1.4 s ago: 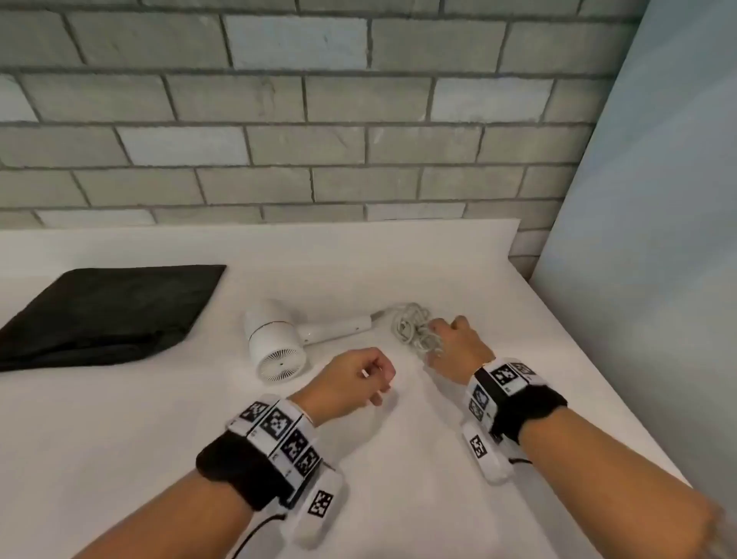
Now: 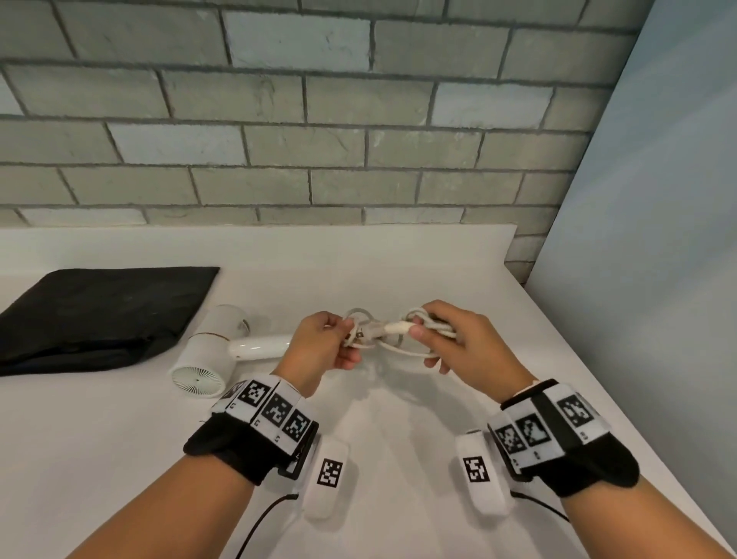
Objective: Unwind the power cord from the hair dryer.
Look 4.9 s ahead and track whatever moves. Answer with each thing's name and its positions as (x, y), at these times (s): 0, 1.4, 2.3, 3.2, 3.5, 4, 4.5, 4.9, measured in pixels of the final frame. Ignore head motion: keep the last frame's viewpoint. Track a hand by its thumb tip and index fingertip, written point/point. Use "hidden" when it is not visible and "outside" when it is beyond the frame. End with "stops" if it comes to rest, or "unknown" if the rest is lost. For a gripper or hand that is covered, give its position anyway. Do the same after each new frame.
white power cord with plug: (389, 332) (399, 352) (397, 372) (396, 354) (401, 362) (381, 368) (396, 365) (390, 380)
left hand: (351, 317)/(354, 326) (369, 282)/(383, 284) (385, 279)/(385, 288) (357, 284)/(366, 298) (369, 310)/(373, 310) (343, 299)/(359, 309) (379, 289)/(381, 293) (407, 321)/(396, 313)
right hand: (411, 326)/(410, 327) (405, 316)/(392, 300) (415, 300)/(409, 294) (439, 288)/(422, 294) (440, 288)/(427, 305) (427, 319)/(422, 340) (411, 320)/(405, 304) (401, 324)/(392, 317)

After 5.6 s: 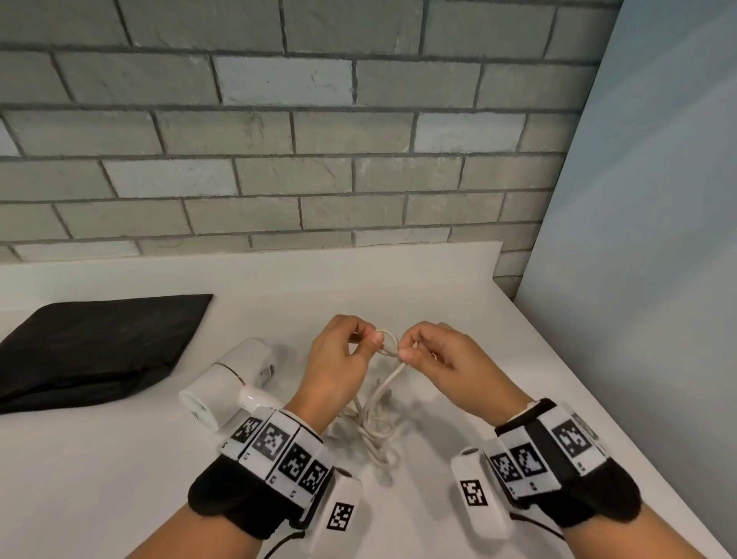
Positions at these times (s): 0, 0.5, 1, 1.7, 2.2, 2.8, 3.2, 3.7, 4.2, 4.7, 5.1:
white hair dryer: (230, 382) (230, 382) (230, 382) (230, 382) (230, 382) (230, 382) (269, 383) (265, 388) (249, 382) stops
white power cord with plug: (375, 403) (374, 386) (381, 386) (399, 372) (385, 393) (406, 397) (410, 402) (396, 385) (398, 385) (381, 387) (381, 373)
left hand: (377, 330)/(379, 334) (364, 319)/(366, 334) (369, 317)/(366, 333) (376, 318)/(369, 346) (377, 338)/(361, 354) (367, 335)/(359, 347) (384, 342)/(378, 347) (354, 311)/(374, 324) (379, 315)/(373, 344) (370, 320)/(367, 345) (365, 314)/(358, 339)
right hand: (397, 347)/(398, 355) (432, 317)/(423, 350) (456, 346)/(429, 325) (441, 316)/(428, 323) (457, 316)/(480, 330) (397, 355)/(395, 357) (388, 355)/(393, 361) (448, 306)/(440, 317) (481, 302)/(475, 281) (473, 272)/(460, 295) (452, 311)/(485, 242)

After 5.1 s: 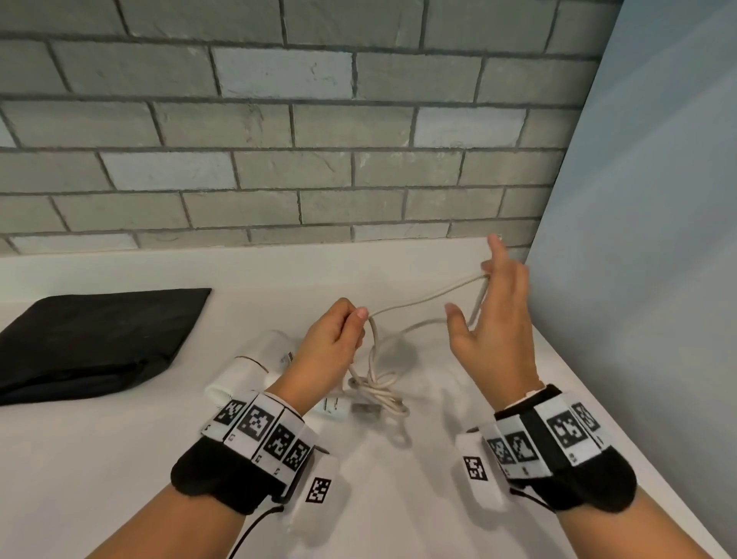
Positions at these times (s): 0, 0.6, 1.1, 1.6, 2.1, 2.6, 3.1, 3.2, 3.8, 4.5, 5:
white hair dryer: (251, 367) (251, 367) (251, 367) (251, 367) (237, 375) (250, 374) stops
white power cord with plug: (380, 367) (373, 377) (365, 391) (368, 404) (374, 365) (396, 383) (385, 388) (387, 391) (395, 372) (361, 352) (364, 363)
left hand: (364, 308)/(357, 332) (336, 316)/(333, 340) (359, 318)/(359, 340) (371, 332)/(372, 351) (311, 303)/(325, 324) (362, 335)/(355, 358) (379, 321)/(371, 343) (362, 317)/(354, 341) (349, 331)/(337, 347) (327, 320)/(334, 301) (334, 315)/(328, 341)
right hand: (451, 305)/(485, 236) (467, 277)/(461, 292) (381, 351)/(386, 366) (363, 386)/(378, 392) (425, 354)/(437, 346) (479, 290)/(472, 276) (385, 357)/(378, 338) (397, 339)/(391, 340) (478, 286)/(469, 288) (371, 354)/(364, 357) (402, 362)/(391, 358)

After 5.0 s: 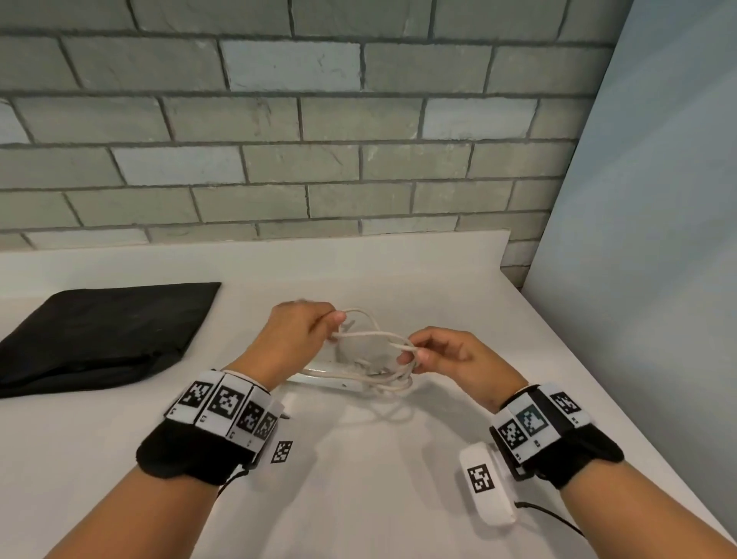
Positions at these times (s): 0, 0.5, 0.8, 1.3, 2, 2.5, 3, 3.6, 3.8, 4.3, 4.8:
white hair dryer: (302, 379) (302, 379) (302, 379) (302, 379) (302, 379) (302, 379) (302, 379) (300, 398) (306, 401) (317, 379) (293, 362)
white power cord with plug: (373, 355) (383, 351) (395, 343) (384, 351) (376, 364) (373, 355) (363, 339) (374, 375) (375, 389) (370, 339) (343, 321)
left hand: (344, 308)/(337, 333) (348, 298)/(340, 330) (361, 303)/(351, 330) (336, 287)/(333, 310) (347, 302)/(347, 322) (339, 294)/(333, 319) (338, 269)/(330, 296) (395, 319)/(362, 330) (398, 317)/(379, 331) (362, 275)/(342, 305) (284, 273)/(271, 302)
right hand: (411, 354)/(400, 350) (440, 287)/(439, 296) (457, 307)/(460, 283) (502, 256)/(494, 272) (421, 282)/(416, 293) (468, 310)/(458, 307) (371, 363)/(371, 328) (369, 311)/(368, 321) (338, 360)/(343, 366) (358, 340)/(353, 314) (501, 283)/(496, 253)

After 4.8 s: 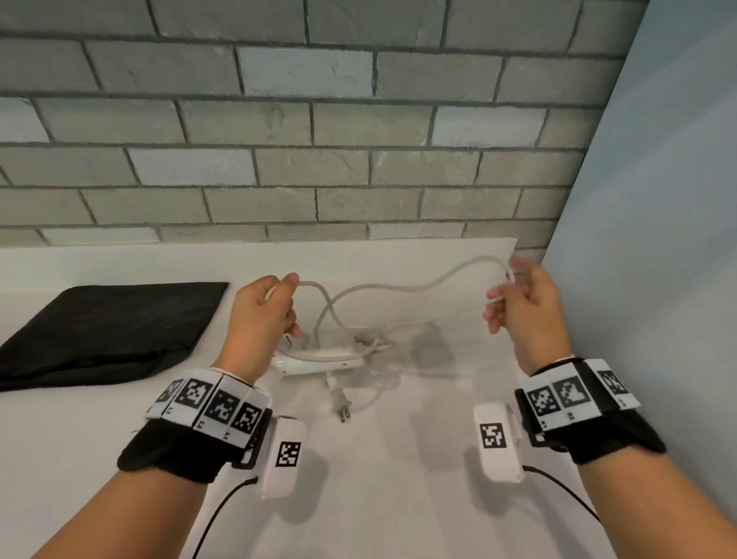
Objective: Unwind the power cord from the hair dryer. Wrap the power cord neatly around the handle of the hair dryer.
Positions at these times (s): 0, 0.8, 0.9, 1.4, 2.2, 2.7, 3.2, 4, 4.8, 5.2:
white hair dryer: (302, 362) (293, 395) (295, 401) (287, 382) (286, 398) (330, 387) (340, 388) (359, 393) (389, 399) (365, 392)
white power cord with plug: (351, 323) (352, 378) (350, 372) (373, 382) (378, 306) (383, 323) (407, 349) (384, 272) (384, 274) (379, 284)
left hand: (294, 274)/(281, 302) (320, 279)/(303, 311) (323, 289)/(305, 319) (332, 280)/(308, 313) (370, 333)/(360, 325) (342, 235)/(349, 262) (367, 288)/(372, 276) (390, 256)/(379, 284) (339, 237)/(343, 272) (314, 227)/(320, 255)
right hand: (509, 289)/(504, 260) (401, 287)/(396, 303) (449, 246)/(437, 260) (455, 293)/(464, 255) (385, 264)/(366, 284) (388, 331)/(385, 326) (410, 417)/(400, 351) (386, 279)/(388, 281) (445, 245)/(442, 244) (483, 264)/(478, 286)

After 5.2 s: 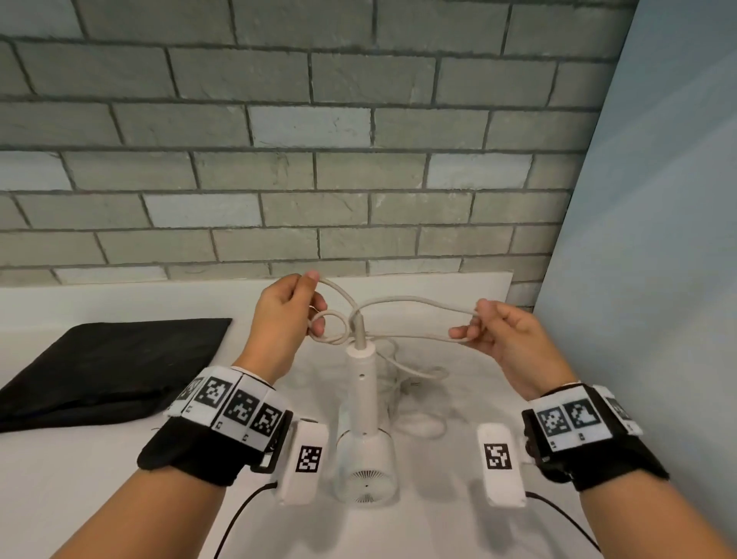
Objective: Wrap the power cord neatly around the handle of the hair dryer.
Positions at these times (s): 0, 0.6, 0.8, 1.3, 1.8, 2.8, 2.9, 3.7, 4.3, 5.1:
white hair dryer: (365, 432) (364, 441) (365, 435) (375, 420) (347, 437) (345, 436) (346, 436) (345, 440) (343, 436) (351, 440)
white power cord with plug: (378, 323) (373, 327) (380, 319) (375, 336) (332, 341) (361, 336) (351, 338) (455, 364) (439, 364) (370, 323)
left hand: (316, 269)/(321, 296) (351, 269)/(342, 301) (342, 273)/(322, 310) (319, 270)/(309, 302) (304, 268)/(299, 298) (299, 267)/(284, 300) (305, 267)/(289, 300) (304, 282)/(296, 309) (300, 273)/(282, 289) (350, 279)/(356, 271)
right hand: (477, 303)/(473, 324) (384, 315)/(368, 288) (427, 279)/(422, 285) (475, 365)/(474, 348) (383, 405)/(352, 366) (449, 323)/(431, 292) (370, 320)/(359, 296) (533, 266)/(523, 270) (478, 312)/(469, 292) (363, 275)/(357, 257)

